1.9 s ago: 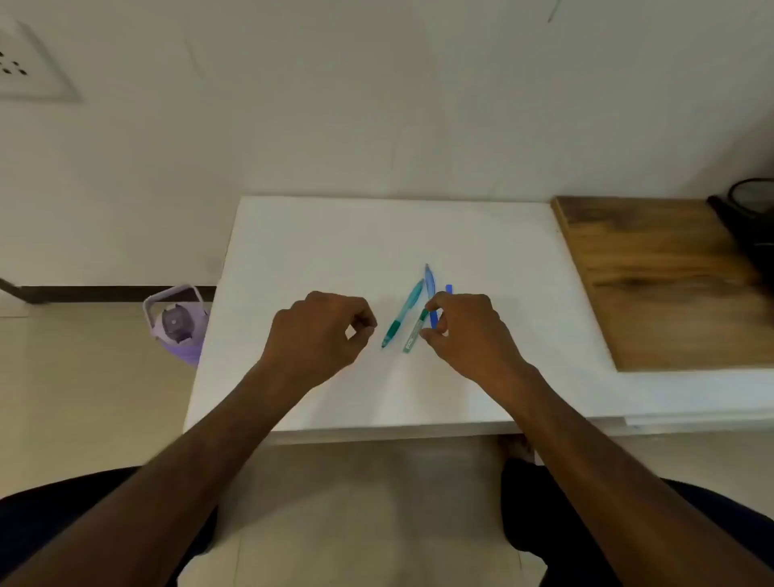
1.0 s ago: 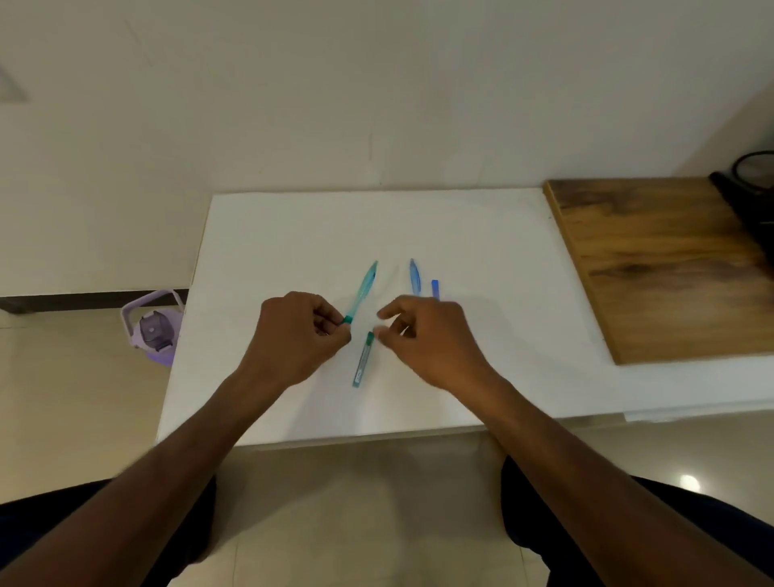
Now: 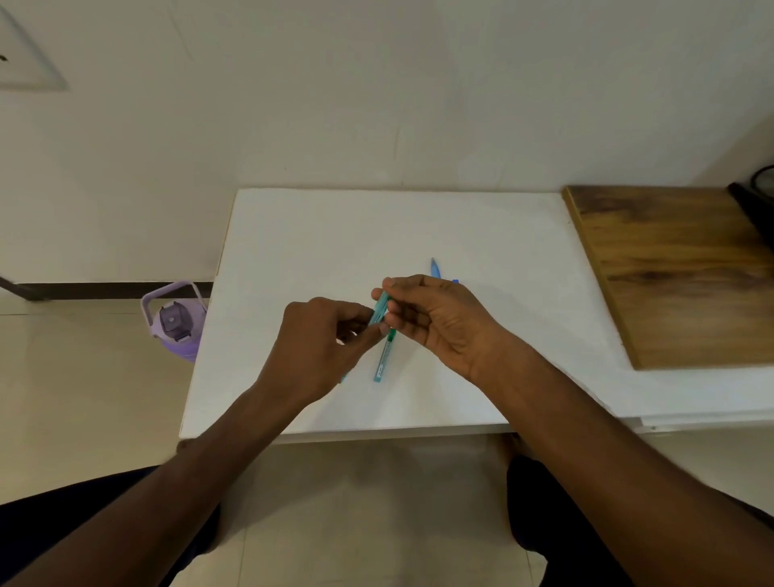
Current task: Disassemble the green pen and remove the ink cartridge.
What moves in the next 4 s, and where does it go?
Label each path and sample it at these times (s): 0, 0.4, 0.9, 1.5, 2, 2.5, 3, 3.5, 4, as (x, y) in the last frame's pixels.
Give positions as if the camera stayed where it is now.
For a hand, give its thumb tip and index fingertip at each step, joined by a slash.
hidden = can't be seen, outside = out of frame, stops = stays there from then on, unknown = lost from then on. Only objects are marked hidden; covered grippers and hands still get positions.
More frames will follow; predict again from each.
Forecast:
green mechanical pen: (365, 333) (353, 320) (359, 328) (370, 336) (345, 348) (343, 358) (335, 369) stops
green refill tube: (385, 356) (385, 356) (385, 356) (385, 356) (385, 356) (385, 356) (381, 359) (375, 359) (363, 349)
small translucent green pen cap: (387, 290) (399, 313) (411, 337) (410, 345) stops
dark green tube cap: (392, 334) (392, 334) (392, 334) (392, 334) (392, 334) (392, 334) (378, 345) (377, 340) hidden
tiny pale eraser plug: hidden (383, 281) (393, 293) (402, 297) hidden hidden hidden hidden hidden
left hand: (388, 321)/(384, 317) (367, 314)/(367, 312) (370, 315)/(370, 306) (382, 320)/(386, 309) (366, 323)/(357, 315) (354, 334)/(346, 328) (369, 346)/(367, 328) (388, 340)/(384, 336) (378, 331)/(370, 325)
right hand: (389, 287)/(385, 293) (431, 274)/(436, 271) (405, 337)/(425, 334) (411, 298)/(404, 296) (413, 332)/(426, 333) (390, 330)/(402, 312) (365, 365)/(387, 328) (388, 326)/(389, 322) (401, 323)/(405, 322)

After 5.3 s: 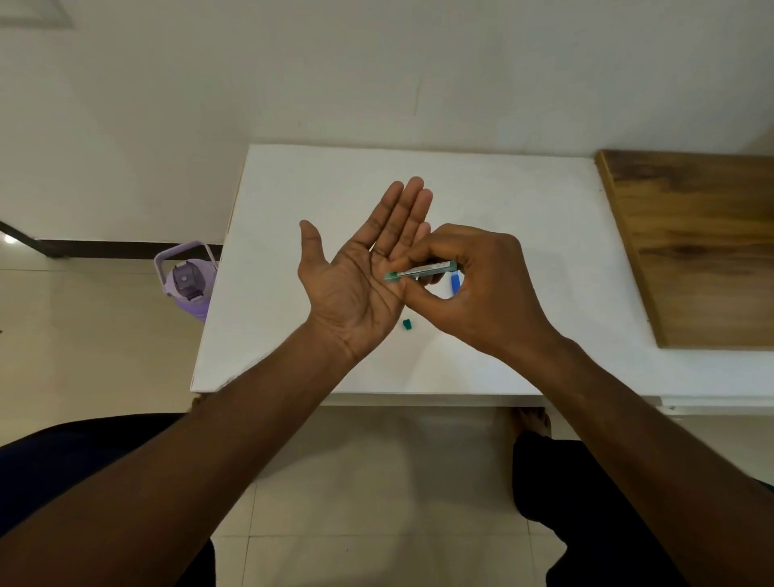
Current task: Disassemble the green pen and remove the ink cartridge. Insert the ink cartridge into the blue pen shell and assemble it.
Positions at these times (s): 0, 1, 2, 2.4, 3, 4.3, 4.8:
green mechanical pen: (343, 318) (343, 318) (343, 318) (343, 318) (343, 318) (376, 270) (373, 264)
green refill tube: (422, 271) (418, 272) (438, 249) (426, 261) (406, 273) stops
thin dark refill lead: hidden hidden (402, 236) (374, 247) (382, 268) hidden (411, 233)
left hand: (312, 214)/(409, 199) (306, 205)/(406, 197) (389, 224)/(391, 227) (353, 219)/(347, 229) (375, 242)/(359, 250) (387, 266)/(378, 257) (396, 257)/(387, 240)
right hand: (395, 276)/(399, 267) (398, 275)/(397, 258) (427, 247)/(425, 234) (414, 257)/(424, 247) (399, 231)/(403, 238) (430, 230)/(428, 235) (428, 213)/(428, 220)

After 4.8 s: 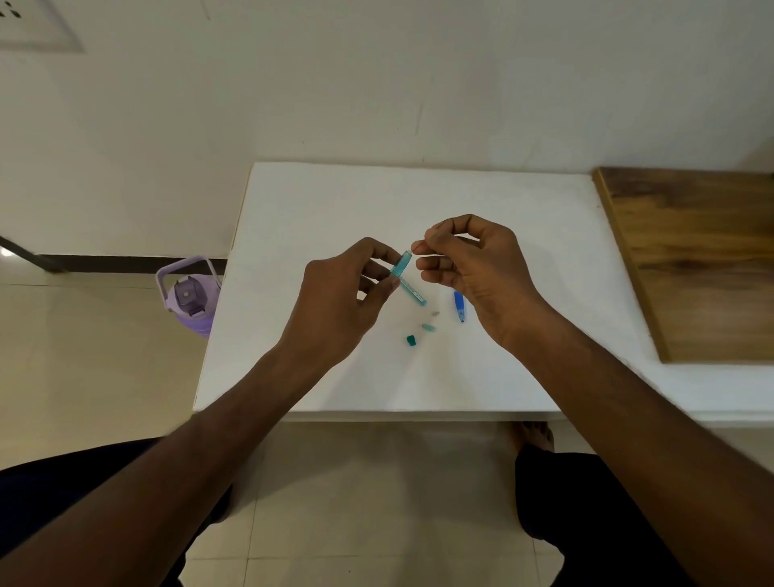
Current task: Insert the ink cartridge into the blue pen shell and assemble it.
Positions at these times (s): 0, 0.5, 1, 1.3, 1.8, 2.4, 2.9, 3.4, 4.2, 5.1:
small translucent green pen cap: (428, 327) (428, 327) (428, 327) (428, 327) (428, 327) (428, 327) (428, 327) (428, 327) (429, 328) (409, 252)
tiny pale eraser plug: (434, 313) (434, 313) (434, 313) (434, 313) (435, 312) (422, 253) (408, 254) (411, 278) (392, 254) hidden
left hand: (400, 275)/(391, 258) (398, 276)/(392, 258) (398, 277)/(389, 258) (398, 275)/(389, 257) (397, 266)/(390, 226) (386, 270)/(382, 249) (388, 272)/(393, 256) (386, 281)/(399, 264) (377, 273)/(380, 253) (389, 270)/(391, 264)
right hand: (432, 232)/(431, 238) (430, 232)/(429, 238) (428, 235)/(428, 241) (414, 248)/(416, 248) (431, 304)/(430, 298) (426, 248)/(435, 248) (415, 252)/(415, 239) (422, 272)/(421, 279) (428, 321)/(429, 306) (421, 246)/(418, 239)

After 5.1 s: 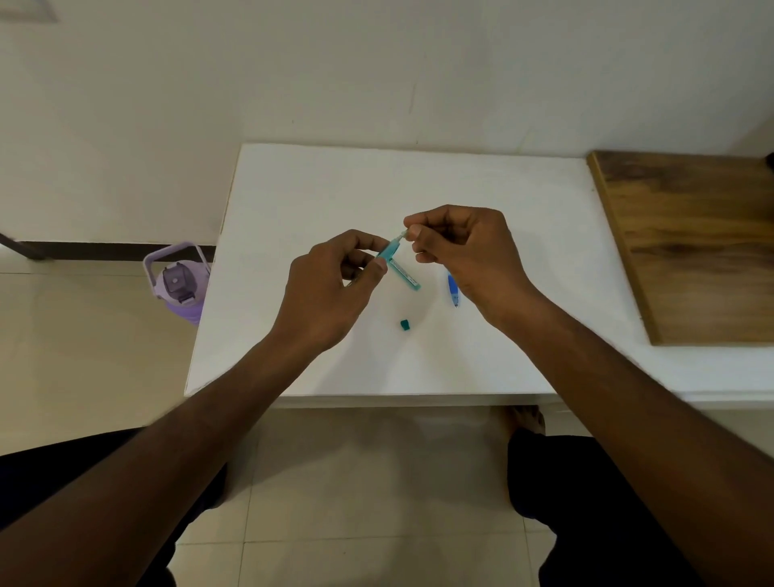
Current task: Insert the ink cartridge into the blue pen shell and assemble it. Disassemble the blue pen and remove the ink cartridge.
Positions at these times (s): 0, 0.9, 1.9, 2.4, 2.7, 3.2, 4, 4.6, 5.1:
green mechanical pen: (373, 265) (358, 263) (357, 326) (357, 326) (357, 326) (357, 326) (357, 326) (361, 316) (360, 292)
green refill tube: (404, 275) (404, 275) (406, 267) (425, 257) (435, 276) (433, 282) (449, 267) (488, 257) (525, 248)
blue mechanical pen: (453, 287) (453, 287) (453, 287) (453, 287) (453, 287) (453, 287) (453, 287) (453, 287) (453, 260)
small translucent green pen cap: (403, 235) (386, 232) (366, 271) (366, 271) hidden hidden hidden (374, 274) (367, 250)
dark green tube cap: (405, 324) (405, 324) (405, 325) (404, 304) (403, 290) (401, 265) (421, 251) (473, 246) (513, 242)
left hand: (383, 253)/(385, 247) (369, 252)/(371, 239) (403, 312)/(400, 293) (408, 317)/(400, 307) (390, 250)/(391, 250) (397, 261)/(393, 253) (409, 255)/(403, 228) (373, 305)/(350, 287) (374, 279)/(346, 273)
right hand: (415, 229)/(411, 222) (398, 274)/(406, 265) (406, 269)/(413, 256) (426, 271)/(432, 266) (437, 288)/(438, 282) (431, 287)/(430, 282) (445, 284)/(447, 279) (488, 258)/(504, 256) (444, 271)/(459, 268)

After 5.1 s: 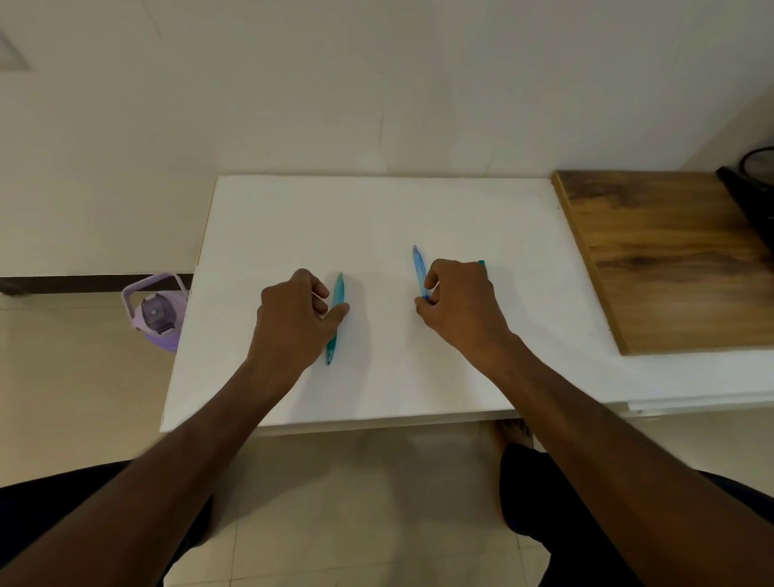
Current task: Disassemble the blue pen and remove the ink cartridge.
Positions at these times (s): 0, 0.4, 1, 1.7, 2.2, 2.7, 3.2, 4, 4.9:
green mechanical pen: (335, 318) (339, 281) stops
blue mechanical pen: (423, 283) (371, 299) (370, 344) (355, 345) (355, 344) (361, 345) (359, 355) (372, 365) (367, 365)
blue-purple refill tube: hidden hidden hidden hidden hidden hidden hidden (441, 287) (415, 330)
small translucent blue pen cap: (415, 248) (363, 251) (383, 293) hidden hidden hidden hidden (419, 315) (419, 315)
tiny grey eraser plug: hidden hidden hidden (377, 289) (378, 290) (383, 291) (407, 305) (399, 309) (399, 309)
blue tube cap: hidden hidden hidden hidden hidden hidden hidden (437, 274) (361, 275)
left hand: (349, 304)/(322, 299) (368, 267)/(371, 271) (388, 312)/(373, 313) (383, 302)/(365, 309) (383, 300)/(365, 306) (388, 303)/(369, 306) (380, 313)/(365, 316) (383, 326)/(365, 320) (354, 267)/(358, 273)
right hand: (418, 293)/(432, 289) (385, 317)/(395, 307) (387, 285)/(384, 287) (414, 302)/(431, 306) (389, 282)/(390, 291) (391, 288)/(385, 295) (411, 301)/(417, 305) (445, 296)/(456, 295) (390, 304)/(392, 307)

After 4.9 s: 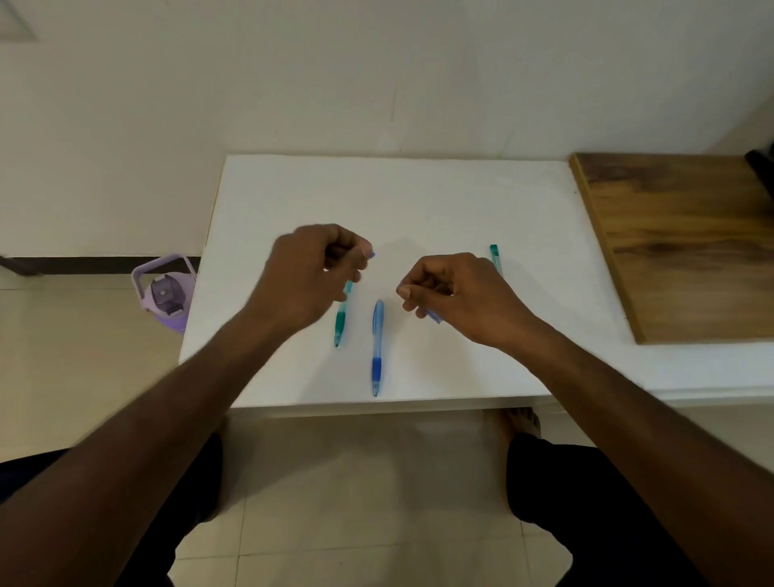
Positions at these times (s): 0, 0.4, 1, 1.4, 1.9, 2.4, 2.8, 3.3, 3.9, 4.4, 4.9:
blue-purple refill tube: (427, 310) (425, 282) (374, 282) (384, 279) (389, 266) (422, 235) (397, 248) (391, 251) (397, 265) (393, 274) (468, 281)
thin dark refill lead: hidden hidden hidden hidden (342, 270) (381, 233) (379, 235) (376, 237) (377, 239) (372, 243) (364, 261)
left hand: (365, 247)/(368, 253) (327, 304)/(315, 301) (280, 227)/(375, 214) (269, 222)/(370, 203) (278, 206)/(364, 208) (365, 231)/(376, 235) (367, 227)/(365, 223) (366, 225)/(363, 222) (364, 224)/(364, 221) (353, 218)/(354, 218) (348, 223)/(347, 213)
right hand: (401, 286)/(402, 289) (413, 260)/(404, 259) (355, 291)/(357, 277) (358, 290)/(364, 275) (362, 270)/(363, 253) (396, 235)/(396, 221) (385, 244)/(390, 233) (379, 252)/(386, 240) (381, 250)/(380, 244) (376, 261)/(377, 255) (459, 276)/(468, 278)

